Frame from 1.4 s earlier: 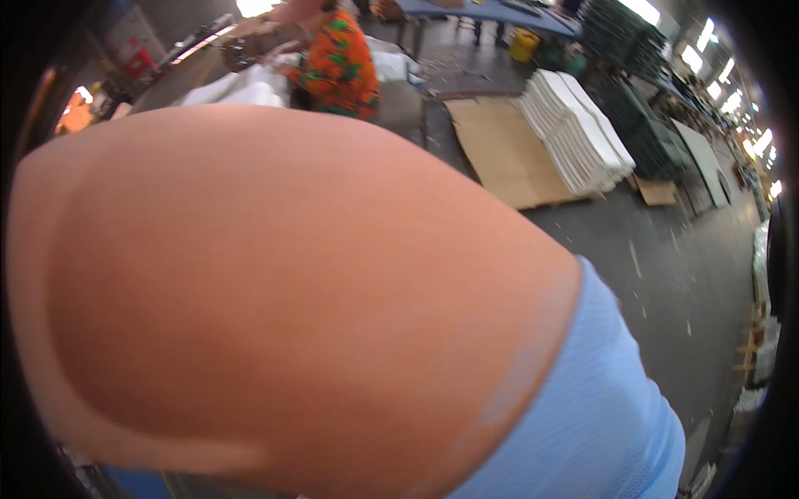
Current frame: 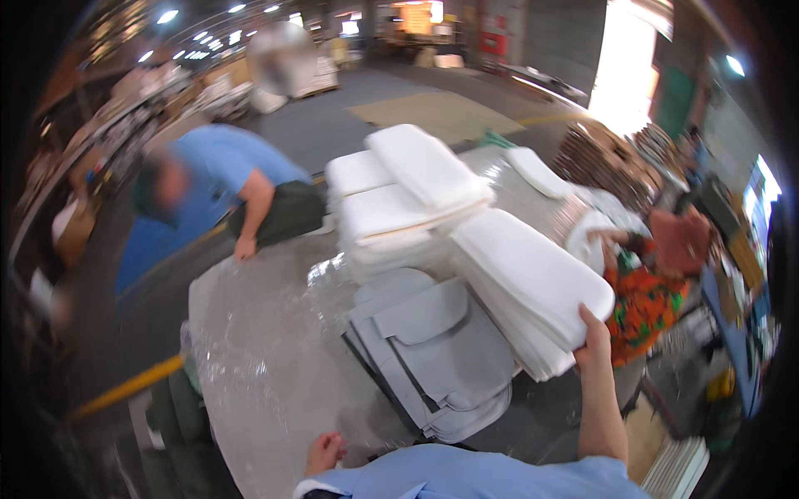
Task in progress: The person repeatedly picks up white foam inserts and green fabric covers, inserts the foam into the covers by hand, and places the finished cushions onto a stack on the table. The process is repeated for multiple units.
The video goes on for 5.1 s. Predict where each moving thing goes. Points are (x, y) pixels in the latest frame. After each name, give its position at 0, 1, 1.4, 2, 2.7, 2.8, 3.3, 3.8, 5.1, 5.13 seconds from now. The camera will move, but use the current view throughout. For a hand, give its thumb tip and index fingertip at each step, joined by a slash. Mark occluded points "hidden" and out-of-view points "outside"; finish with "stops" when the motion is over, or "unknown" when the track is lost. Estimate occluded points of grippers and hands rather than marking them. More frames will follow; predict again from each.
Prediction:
white foam insert: (533, 271) (271, 438) (291, 441) (276, 437) stops
green fabric cover with gray lining: (439, 343) (439, 343) (439, 343) (439, 339) (334, 429) (335, 433) (293, 461) (262, 457) (258, 461) (257, 461)
left hand: (337, 437)/(339, 435) (227, 465)/(227, 457) (251, 467)/(259, 464) (244, 470)/(253, 473) (300, 411)/(286, 382) (289, 411)/(287, 402) (277, 437)/(277, 433) (231, 424)/(218, 409) (225, 448)/(228, 431) (221, 443)/(224, 428)
right hand: (582, 305)/(578, 300) (321, 458)/(322, 432) (367, 415)/(375, 407) (416, 364)/(421, 360) (356, 427)/(354, 425) (374, 434)/(372, 432) (283, 432)/(274, 412) (242, 425)/(234, 418) (227, 422)/(232, 418) (228, 422)/(231, 416)

